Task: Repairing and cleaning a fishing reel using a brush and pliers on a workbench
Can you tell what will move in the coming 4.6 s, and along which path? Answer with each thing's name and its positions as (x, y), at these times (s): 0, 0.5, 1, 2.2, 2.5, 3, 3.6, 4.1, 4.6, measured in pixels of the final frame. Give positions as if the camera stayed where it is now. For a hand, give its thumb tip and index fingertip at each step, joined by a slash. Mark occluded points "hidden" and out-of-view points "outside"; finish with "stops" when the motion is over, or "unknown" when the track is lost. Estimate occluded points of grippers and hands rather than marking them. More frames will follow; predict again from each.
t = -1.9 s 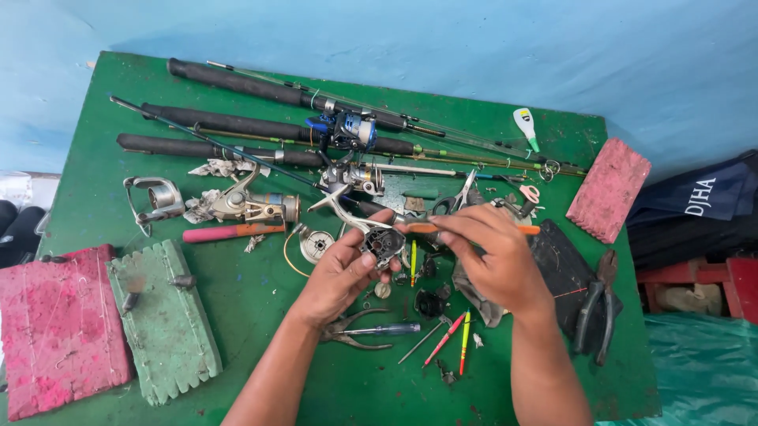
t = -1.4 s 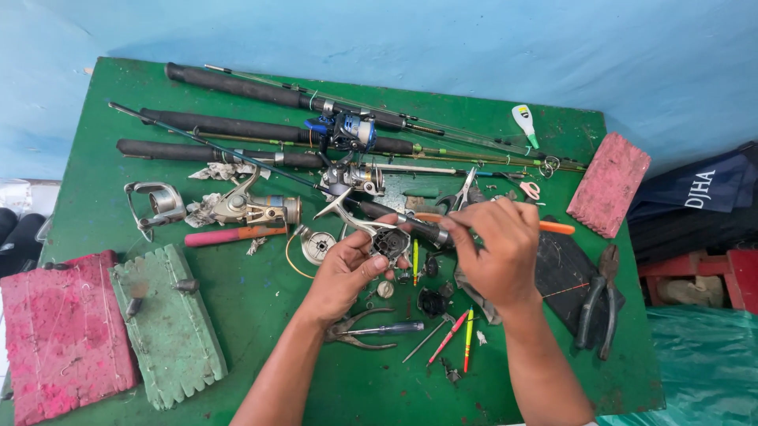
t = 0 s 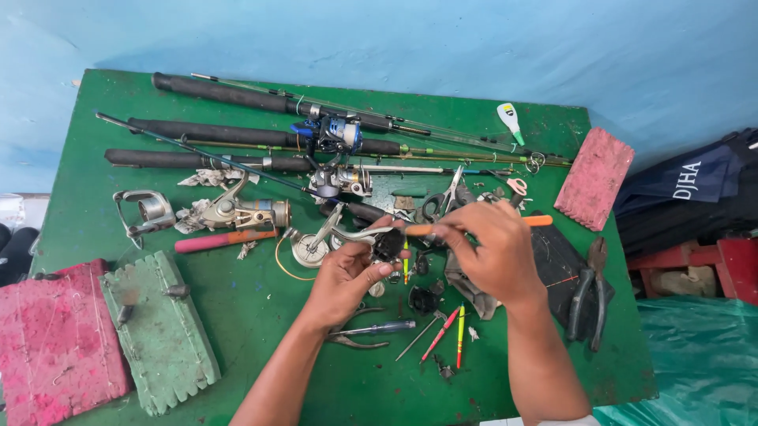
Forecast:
silver fishing reel body: (378, 241) (376, 244) (382, 246) (359, 237) (363, 235) (362, 238) (360, 241) (359, 244) (366, 247)
orange toothbrush: (478, 226) (465, 235) (503, 211) (485, 221) (458, 234) (460, 238) (484, 236) (488, 228) (454, 237)
left hand: (390, 269)/(391, 250) (390, 271)/(381, 264) (396, 273)/(388, 260) (382, 274)/(369, 241) (386, 282)/(380, 241) (384, 281)/(375, 239) (386, 275)/(375, 225) (386, 285)/(376, 230) (389, 272)/(382, 222)
right hand: (433, 227)/(440, 229) (407, 243)/(424, 246) (446, 208)/(455, 211) (424, 219)/(436, 222) (403, 238)/(416, 238) (405, 240)/(416, 238) (425, 234)/(436, 233) (437, 222)/(442, 221) (409, 247)/(426, 236)

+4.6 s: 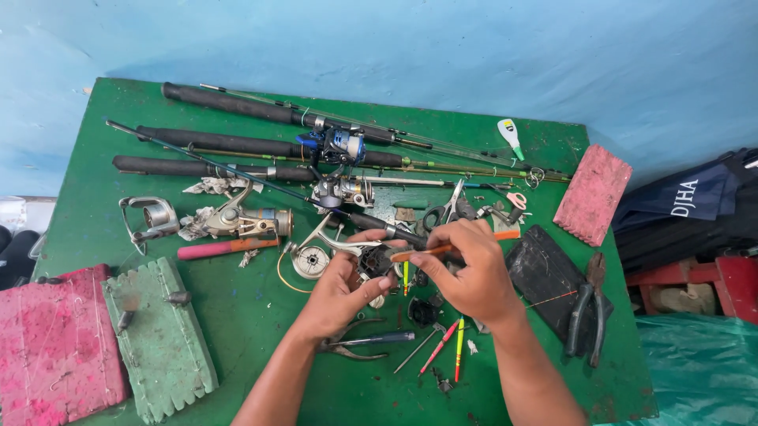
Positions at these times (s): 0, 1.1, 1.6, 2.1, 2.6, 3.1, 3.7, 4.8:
silver fishing reel body: (367, 254) (366, 256) (370, 255) (364, 250) (353, 248) (361, 247) (365, 251) (362, 275)
orange toothbrush: (454, 246) (444, 243) (444, 246) (427, 253) (439, 247) (438, 244) (440, 228) (430, 244)
left hand: (390, 279)/(384, 231) (382, 286)/(382, 230) (388, 289)/(393, 233) (386, 284)/(389, 234) (320, 243)/(371, 219) (367, 276)/(374, 221) (387, 278)/(381, 226) (390, 305)/(393, 275)
right hand: (410, 255)/(426, 245) (403, 257)/(418, 248) (400, 259)/(427, 247) (380, 262)/(398, 231) (412, 247)/(404, 240) (423, 241)/(419, 231) (422, 230)/(413, 226) (391, 266)/(406, 256)

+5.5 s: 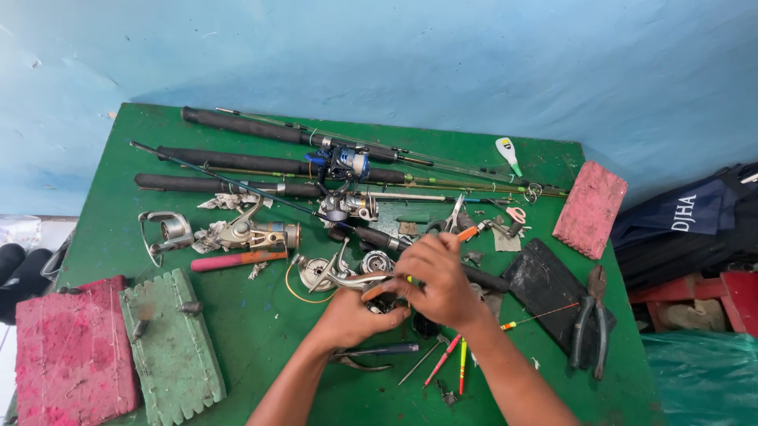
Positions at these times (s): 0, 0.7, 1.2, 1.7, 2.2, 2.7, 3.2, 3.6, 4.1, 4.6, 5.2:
orange toothbrush: (420, 264) (455, 244) (449, 254) (458, 256) (430, 265) (436, 262) (465, 252) (445, 257) (455, 254) (458, 250) (426, 265)
left hand: (402, 321)/(401, 297) (398, 311)/(400, 287) (398, 306)/(396, 281) (396, 301)/(396, 277) (397, 294)/(392, 271) (392, 296)/(385, 265) (392, 302)/(392, 277) (390, 302)/(392, 281) (388, 294)/(385, 278) (399, 295)/(386, 263) (397, 279)/(392, 249)
right hand: (379, 284)/(395, 277) (411, 260)/(426, 256) (400, 266)/(419, 264) (405, 262)/(425, 261) (382, 270)/(401, 268) (393, 274)/(409, 267) (409, 253)/(430, 254) (400, 271)/(418, 267) (401, 257)/(422, 258) (418, 252)/(433, 251) (383, 272)/(401, 275)

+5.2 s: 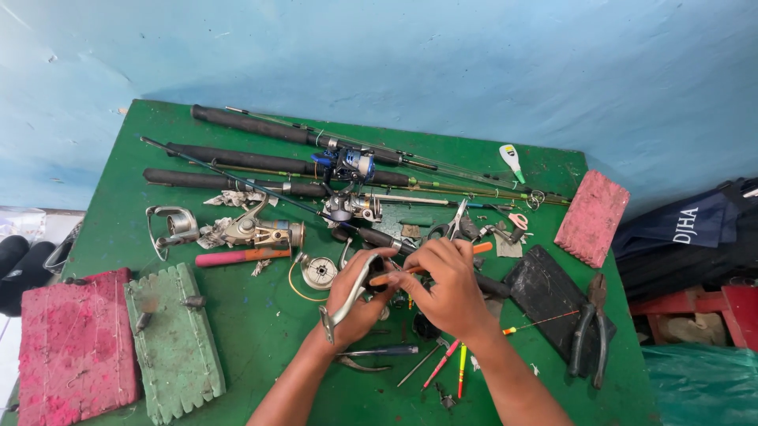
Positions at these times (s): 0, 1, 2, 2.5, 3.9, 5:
orange toothbrush: (430, 264) (470, 253) (481, 249) (467, 252) (426, 265) (459, 251)
left hand: (400, 278)/(396, 247) (409, 293)/(397, 252) (410, 282)/(391, 285) (399, 278)/(388, 277) (411, 291)/(397, 290) (394, 293)/(390, 276)
right hand: (388, 270)/(405, 273) (414, 249)/(431, 249) (425, 247)/(445, 248) (416, 249)/(434, 250) (380, 273)/(398, 271) (416, 261)/(431, 256)

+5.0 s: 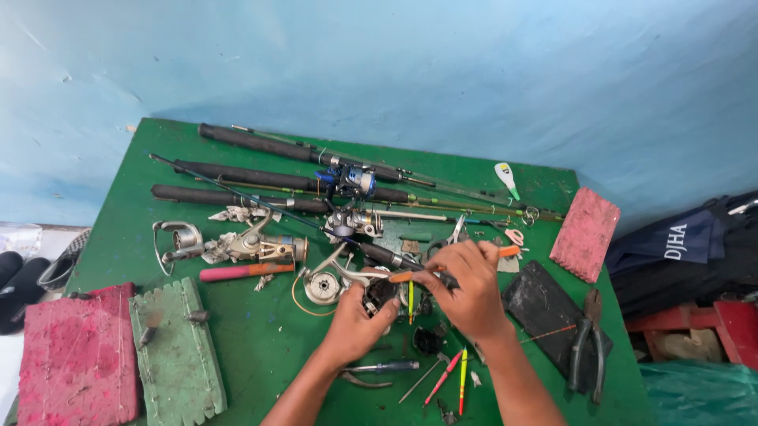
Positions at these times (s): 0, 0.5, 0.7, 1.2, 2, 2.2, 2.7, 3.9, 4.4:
silver fishing reel body: (372, 288) (372, 289) (373, 288) (383, 282) (390, 256) stops
orange toothbrush: (455, 265) (447, 268) (428, 277) (469, 264) (479, 255) (471, 253) (453, 259) (471, 254) (462, 260)
left hand: (392, 307)/(388, 290) (394, 309)/(398, 285) (393, 309)/(399, 288) (388, 302)/(399, 255) (357, 236)/(418, 236) (348, 235)/(412, 234) (349, 251)/(413, 252) (361, 260)/(412, 250) (364, 261)/(417, 259)
right hand: (414, 275)/(429, 271) (405, 280)/(420, 276) (391, 290)/(403, 286) (433, 275)/(443, 262) (449, 261)/(446, 256) (440, 262)/(452, 255) (413, 270)/(426, 263) (433, 265)/(446, 258) (421, 270)/(437, 266)

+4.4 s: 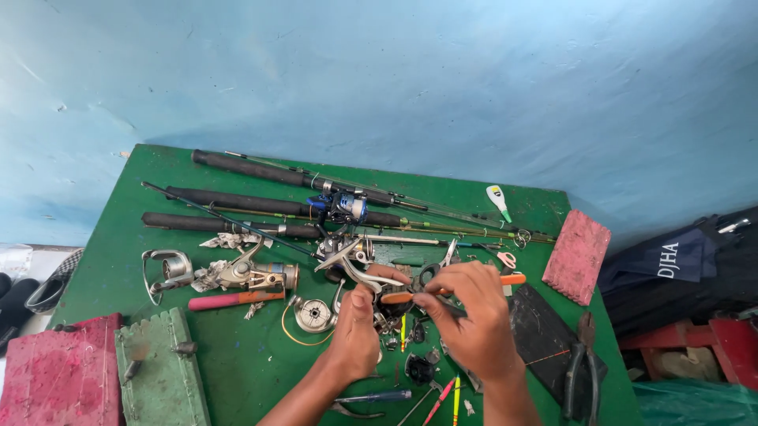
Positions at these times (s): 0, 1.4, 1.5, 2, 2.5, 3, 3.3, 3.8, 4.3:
silver fishing reel body: (377, 289) (388, 285) stops
orange toothbrush: (454, 289) (469, 277) (467, 279) (479, 289) (461, 290) (475, 283) (483, 285) (483, 290) (473, 286)
left hand: (355, 292)/(409, 286) (411, 311)/(403, 251) (416, 313)/(407, 257) (415, 325)/(414, 271) (415, 330)/(430, 297) (418, 324)/(426, 285) (424, 326)/(429, 303) (424, 327)/(414, 312) (427, 331)/(409, 320)
right hand: (412, 298)/(428, 294) (454, 285)/(452, 264) (455, 287)/(446, 270) (442, 297)/(446, 295) (417, 301)/(434, 294) (430, 296)/(448, 275) (446, 292)/(465, 276) (444, 298)/(465, 285) (433, 297)/(449, 278)

